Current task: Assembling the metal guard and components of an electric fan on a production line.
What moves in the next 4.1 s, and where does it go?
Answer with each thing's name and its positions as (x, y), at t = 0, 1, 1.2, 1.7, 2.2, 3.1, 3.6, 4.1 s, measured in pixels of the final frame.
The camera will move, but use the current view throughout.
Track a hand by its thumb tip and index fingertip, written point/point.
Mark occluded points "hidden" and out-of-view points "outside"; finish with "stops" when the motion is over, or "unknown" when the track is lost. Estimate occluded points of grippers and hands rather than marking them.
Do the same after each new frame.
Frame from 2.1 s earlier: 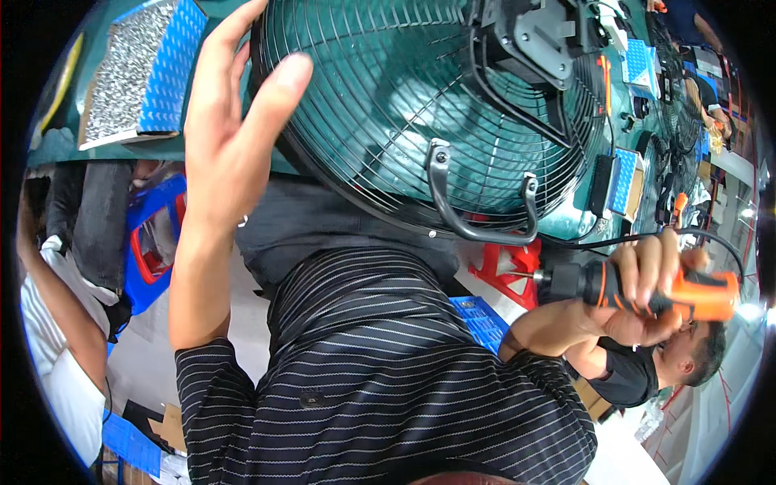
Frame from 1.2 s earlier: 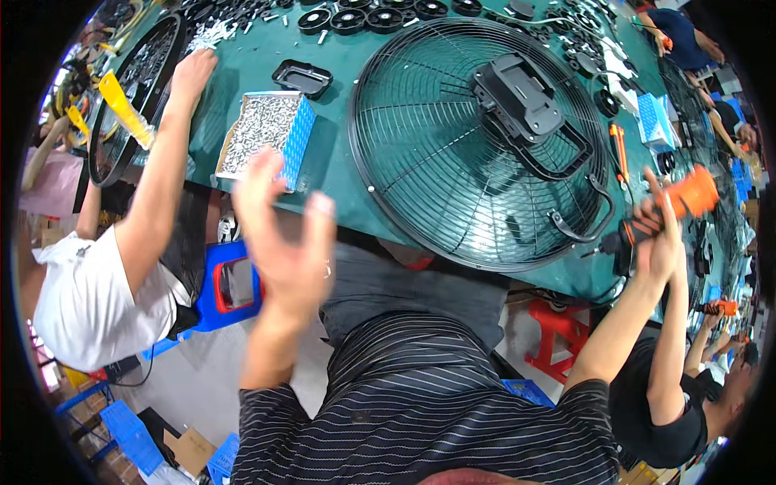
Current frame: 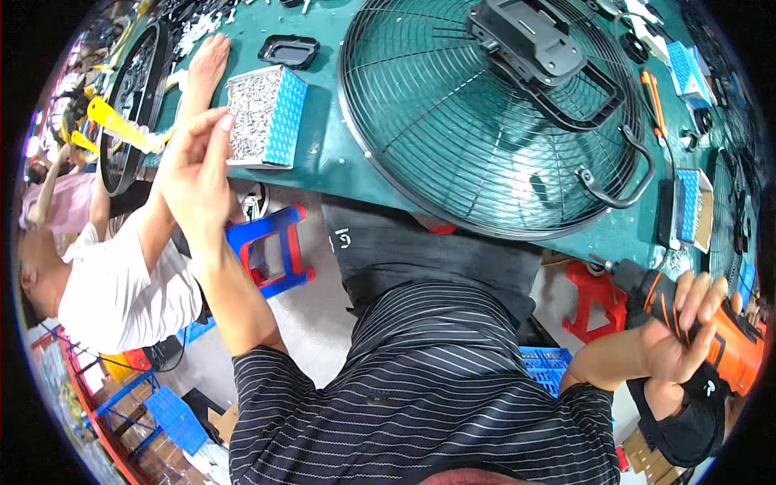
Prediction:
black wire fan guard with motor housing and rim: (491, 103) (491, 103) (491, 103) (491, 103) (478, 134) (490, 109) (498, 91) (534, 89)
orange and black electric screwdriver: (689, 318) (642, 326) (643, 329) (615, 286) (578, 260) (547, 260) (705, 315) (664, 268)
small silver screw: hidden (497, 283) (507, 275) (493, 211) (471, 205) (474, 218) hidden hidden
left hand: (225, 123)/(224, 115) (483, 283)/(495, 274) (491, 288)/(492, 264) (491, 241)/(468, 207) (476, 240)/(459, 185) unknown
right hand: (710, 336)/(734, 293) (684, 365)/(715, 299) (664, 380)/(712, 314) (594, 335)/(663, 259) (545, 315)/(611, 224) (511, 344)/(524, 335) (731, 351)/(753, 306) (663, 275)/(678, 255)

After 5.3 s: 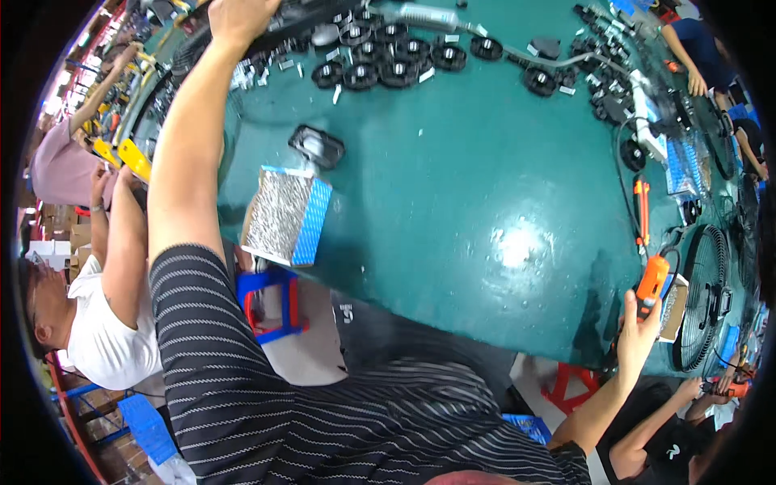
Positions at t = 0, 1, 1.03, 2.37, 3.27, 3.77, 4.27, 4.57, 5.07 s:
black wire fan guard with motor housing and rim: (285, 18) (252, 33) (252, 33) hidden hidden hidden hidden hidden hidden
orange and black electric screwdriver: (643, 301) (622, 282) stops
black fan rim ring: hidden hidden hidden outside (477, 428) (486, 274) (454, 261) (475, 275) (495, 277)
left hand: outside (367, 275)/(366, 270) (362, 273)/(361, 268) (452, 266)/(451, 259) (447, 318)/(440, 318) (356, 323)/(379, 315) (315, 297)/(367, 296) (305, 291)/(349, 292) (328, 304)/(347, 294)
right hand: (635, 293)/(639, 297) (612, 320)/(639, 303) (614, 326)/(640, 310) (478, 483)/(475, 484) unknown

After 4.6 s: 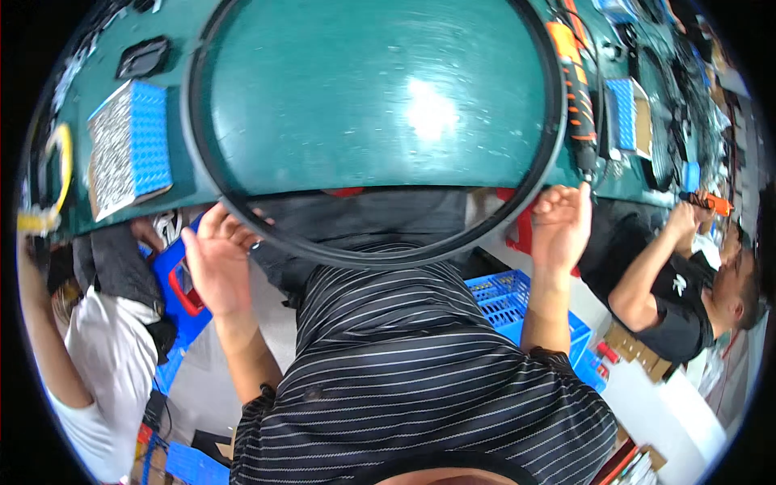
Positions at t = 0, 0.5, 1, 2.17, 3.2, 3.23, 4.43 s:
black fan rim ring: (373, 103) (375, 105) (375, 110) (383, 84) outside outside (402, 23)
left hand: (181, 232)/(229, 204) (207, 231)/(225, 207) (241, 258)/(229, 223) (261, 250)/(242, 217) (143, 149)/(142, 55) (138, 166)/(131, 64) (275, 226)/(177, 123)
right hand: (590, 191)/(566, 194) (552, 195)/(518, 202) (470, 267)/(467, 257) outside (577, 130)/(540, 116) (571, 134)/(533, 119) (468, 235)/(456, 235)

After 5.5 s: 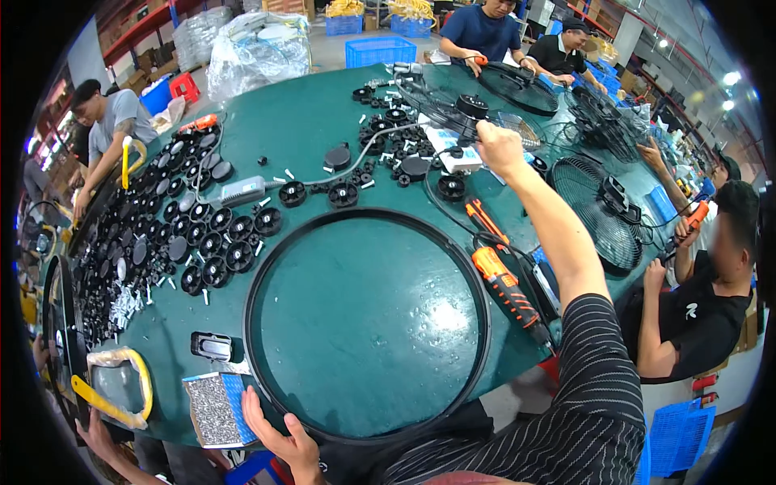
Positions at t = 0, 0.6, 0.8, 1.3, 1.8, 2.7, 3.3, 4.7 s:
black wire fan guard with motor housing: (467, 112) (522, 3) (348, 251) (372, 382) (321, 350) (323, 341) (326, 339) (355, 327)
left hand: (287, 415)/(252, 396) (322, 408)/(260, 349) outside/(276, 433) outside/(333, 432) (302, 436)/(266, 408) (305, 425)/(281, 400) (308, 425)/(284, 402) (270, 367)/(239, 344)
right hand: (483, 137)/(483, 132) (684, 133)/(681, 124) (622, 285)/(604, 289) (477, 421)/(461, 339) (397, 346)/(333, 291) (397, 337)/(332, 290) (405, 344)/(343, 261) (489, 335)/(486, 306)

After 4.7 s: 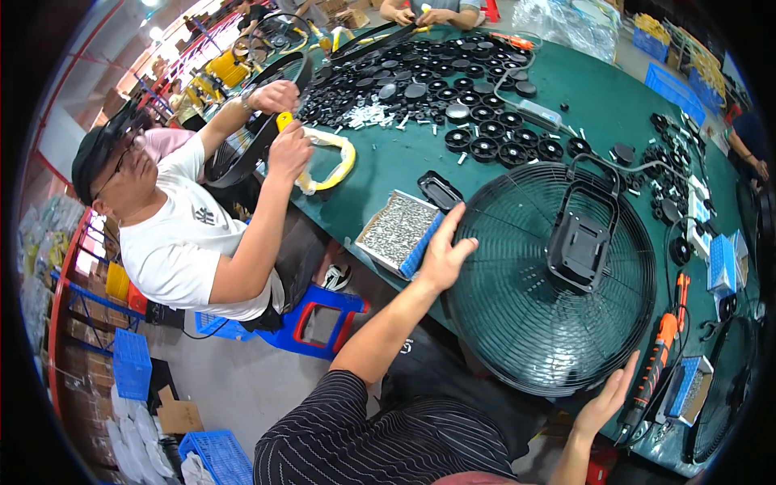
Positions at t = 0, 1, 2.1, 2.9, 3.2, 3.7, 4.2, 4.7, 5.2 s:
orange and black electric screwdriver: (651, 370) (651, 370) (659, 355) (705, 429) (703, 435) (693, 438) (674, 446) stops
black fan rim ring: (548, 281) (525, 287) (555, 287) stops
black wire fan guard with motor housing: (552, 276) (524, 278) (558, 282) stops
left hand: (474, 242)/(463, 208) (399, 188)/(406, 174) (425, 219)/(424, 199) (400, 228)/(402, 221) (403, 231)/(404, 224) (412, 214)/(413, 207) (586, 378)/(597, 375) (589, 372)/(600, 370) (598, 387)/(606, 382)
right hand: (621, 374)/(636, 353) (548, 410)/(606, 385) (646, 387)/(669, 367) (690, 436)/(722, 404) unknown

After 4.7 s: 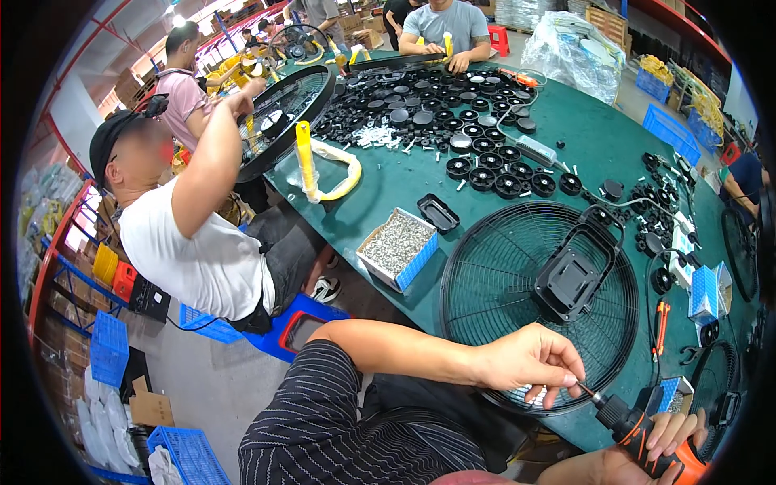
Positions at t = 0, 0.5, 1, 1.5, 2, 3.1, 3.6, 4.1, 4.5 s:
orange and black electric screwdriver: (652, 443) (654, 449) (689, 391) (679, 355) (675, 345) (670, 362) (663, 374) (674, 347) (672, 367)
black fan rim ring: (538, 308) (538, 308) (538, 308) (544, 331) stops
black wire fan guard with motor housing: (542, 304) (542, 304) (542, 304) (544, 325) stops
small silver screw: (578, 383) (585, 392) (653, 362) hidden hidden (627, 360) (628, 362) hidden hidden
left hand: (569, 380)/(579, 379) (578, 395)/(585, 391) (630, 364)/(636, 363) (623, 361)/(621, 363) (622, 359)/(617, 361) (619, 361)/(613, 368) (619, 359)/(614, 366) (622, 360)/(627, 363) (619, 362)/(615, 366)

